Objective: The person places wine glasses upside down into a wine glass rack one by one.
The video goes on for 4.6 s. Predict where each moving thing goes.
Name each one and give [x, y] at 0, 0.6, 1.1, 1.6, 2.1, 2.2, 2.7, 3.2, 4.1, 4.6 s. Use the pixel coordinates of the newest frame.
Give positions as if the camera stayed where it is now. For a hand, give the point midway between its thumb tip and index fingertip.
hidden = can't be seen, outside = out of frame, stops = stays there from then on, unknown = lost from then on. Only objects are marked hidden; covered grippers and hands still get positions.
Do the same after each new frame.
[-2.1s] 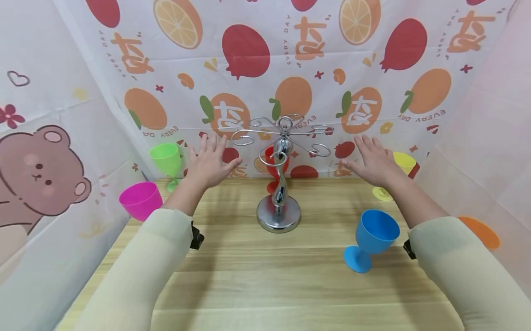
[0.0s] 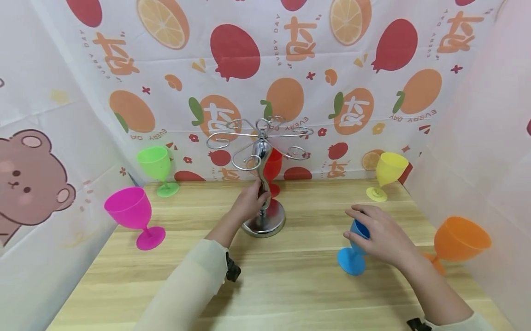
blue plastic wine glass: [358, 238] [339, 230] [297, 206] [291, 198] [281, 201] [279, 202] [277, 204] [283, 193] [281, 176] [275, 175]
chrome wine glass rack: [262, 175] [253, 174] [252, 174] [251, 167] stops
left hand: [254, 191] [243, 193] [237, 203] [267, 208] [262, 201] [262, 199] [254, 197] [264, 194] [260, 184] [254, 181]
right hand: [332, 224] [318, 213] [299, 182] [299, 176] [287, 184] [285, 185] [275, 204] [276, 197] [282, 184] [278, 185]

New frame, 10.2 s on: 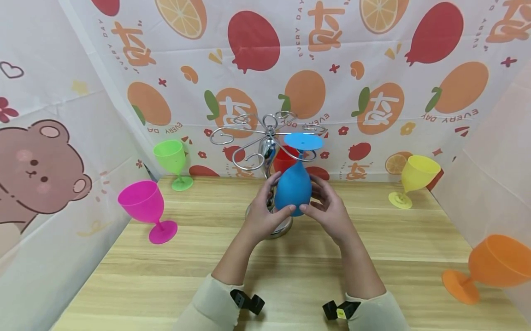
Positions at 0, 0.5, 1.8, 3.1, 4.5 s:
blue plastic wine glass: [295, 182] [295, 183] [296, 184] [295, 185] [312, 176]
left hand: [274, 188] [275, 191] [275, 191] [264, 195] [269, 192]
right hand: [292, 189] [291, 189] [290, 190] [290, 191] [310, 181]

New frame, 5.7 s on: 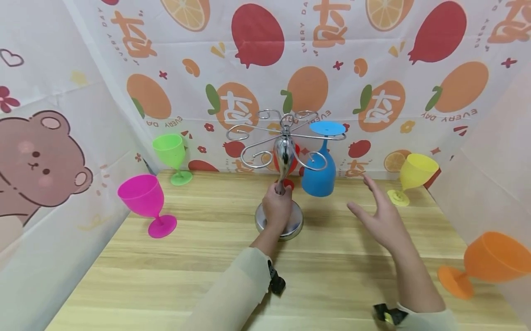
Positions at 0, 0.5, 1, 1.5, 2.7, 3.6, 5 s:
orange plastic wine glass: [488, 260] [488, 260] [488, 260] [478, 266] [374, 230] [326, 213] [311, 211]
left hand: [273, 188] [273, 188] [274, 187] [266, 188] [269, 199] [303, 212] [286, 201]
right hand: [343, 189] [417, 210] [450, 227] [448, 242] [366, 209] [325, 197] [306, 205]

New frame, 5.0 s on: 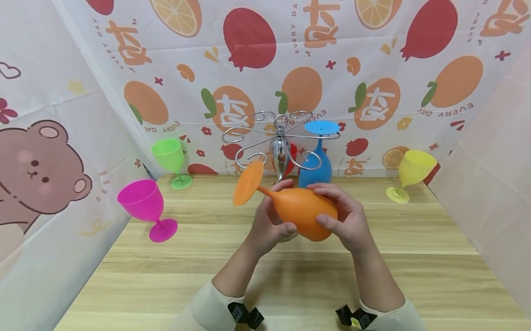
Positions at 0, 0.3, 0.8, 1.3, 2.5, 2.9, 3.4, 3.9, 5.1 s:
orange plastic wine glass: [297, 209] [294, 207] [293, 208] [301, 203] [306, 200] [311, 192] [312, 189] [307, 187] [300, 189]
right hand: [301, 204] [294, 207] [291, 206] [296, 202] [307, 203] [314, 193] [313, 188] [310, 189] [306, 192]

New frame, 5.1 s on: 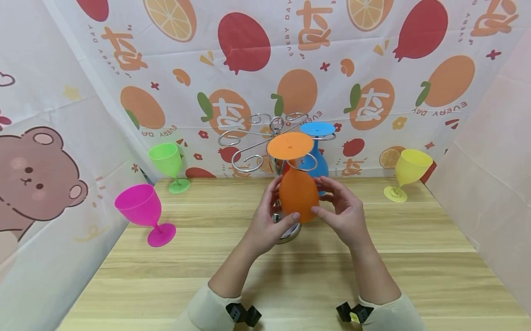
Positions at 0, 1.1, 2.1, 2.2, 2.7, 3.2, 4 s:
right hand: [303, 193] [299, 194] [299, 192] [299, 193] [298, 194] [295, 195] [291, 184]

